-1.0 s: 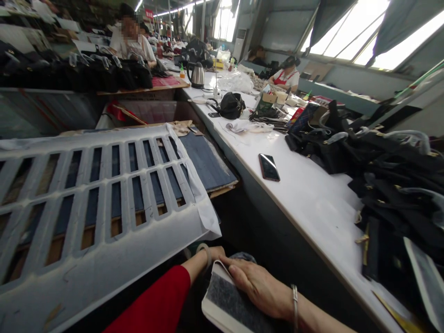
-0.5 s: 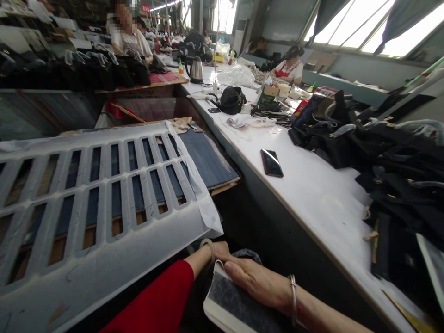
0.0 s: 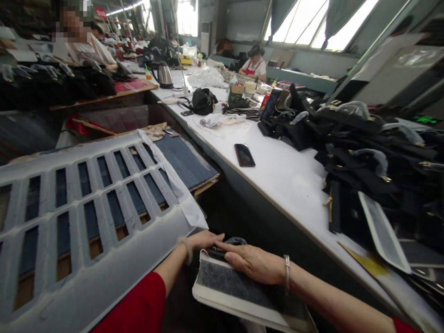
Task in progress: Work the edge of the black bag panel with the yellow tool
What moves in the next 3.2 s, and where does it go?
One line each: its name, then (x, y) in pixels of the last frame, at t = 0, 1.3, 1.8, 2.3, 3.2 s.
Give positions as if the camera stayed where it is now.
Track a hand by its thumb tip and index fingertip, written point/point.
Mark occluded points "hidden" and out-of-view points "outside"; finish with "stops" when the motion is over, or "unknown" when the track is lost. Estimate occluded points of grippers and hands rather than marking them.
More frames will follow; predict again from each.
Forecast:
left hand: (227, 234)/(225, 245) (290, 317)/(284, 329) (287, 313)/(286, 331) (287, 310)/(286, 326) (251, 305)/(248, 317)

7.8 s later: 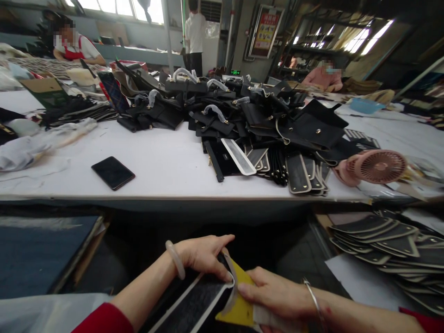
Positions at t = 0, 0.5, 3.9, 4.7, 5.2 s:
black bag with grey, white-edged panel: (196, 303) (194, 301) (200, 304) (201, 290) (203, 295)
yellow forked tool: (250, 303) (246, 301) (239, 229) (225, 241) (226, 243)
left hand: (229, 288)/(234, 237) (226, 287)/(233, 236) (213, 262)/(214, 282) (210, 259)/(213, 246) (210, 258)/(214, 263)
right hand: (237, 287)/(245, 313) (232, 286)/(241, 309) (228, 236)/(229, 233) (203, 236)/(216, 236) (204, 244)/(216, 239)

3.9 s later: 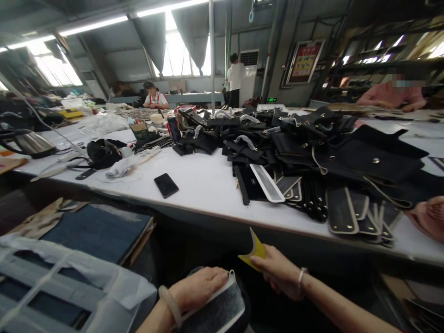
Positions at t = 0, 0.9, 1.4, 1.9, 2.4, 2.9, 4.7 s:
black bag with grey, white-edged panel: (215, 310) (218, 299) (219, 303) (214, 308) (206, 322) (207, 317) outside
yellow forked tool: (261, 256) (244, 262) (245, 263) (246, 272) (250, 294) (255, 276) (197, 292)
left hand: (230, 275)/(230, 297) (228, 272)/(232, 263) (228, 270)/(232, 279) (227, 273)/(229, 283) (227, 271)/(234, 288) (226, 278)/(231, 289) outside
right hand: (248, 259)/(251, 259) (224, 250)/(236, 255) (224, 257)/(236, 257) (226, 258)/(237, 262) (231, 272)/(241, 284) (244, 254)/(237, 265) (178, 298)/(195, 293)

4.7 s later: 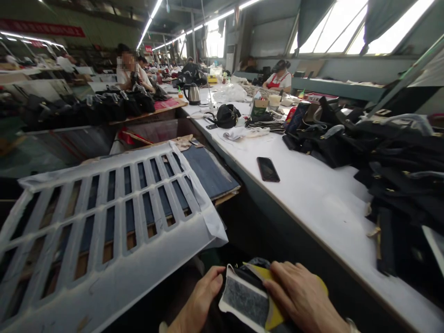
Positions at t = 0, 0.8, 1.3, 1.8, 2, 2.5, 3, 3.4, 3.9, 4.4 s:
black bag with grey, white-edged panel: (248, 301) hidden hidden (237, 284) (237, 281) (239, 283) (241, 288) (250, 299) (246, 294) (247, 286)
yellow forked tool: (284, 292) (237, 254) (228, 252) (226, 249) (228, 249) (230, 249) (235, 258) (243, 273) (237, 256) (232, 247)
right hand: (265, 276)/(276, 288) (220, 249)/(231, 250) (214, 255)/(225, 250) (211, 256)/(221, 250) (212, 258)/(222, 250) (214, 258)/(224, 251) (218, 259)/(228, 256) (225, 265)/(233, 270) (227, 243)/(236, 256) (221, 261)/(213, 250)

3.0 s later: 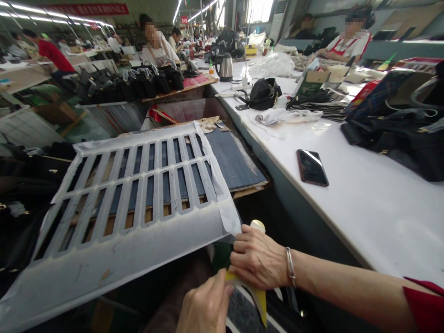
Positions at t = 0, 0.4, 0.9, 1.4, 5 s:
black bag with grey, white-edged panel: (253, 313) outside (260, 328) (263, 320) outside
yellow forked tool: (251, 274) (259, 303) (253, 277) (248, 258) hidden
left hand: (229, 285)/(233, 285) (220, 272)/(232, 269) (231, 283)/(239, 271) (234, 279)/(242, 268) (216, 282)/(230, 262)
right hand: (229, 268)/(242, 267) (237, 279)/(246, 285) (243, 253)/(251, 270) (232, 274)/(225, 253) outside

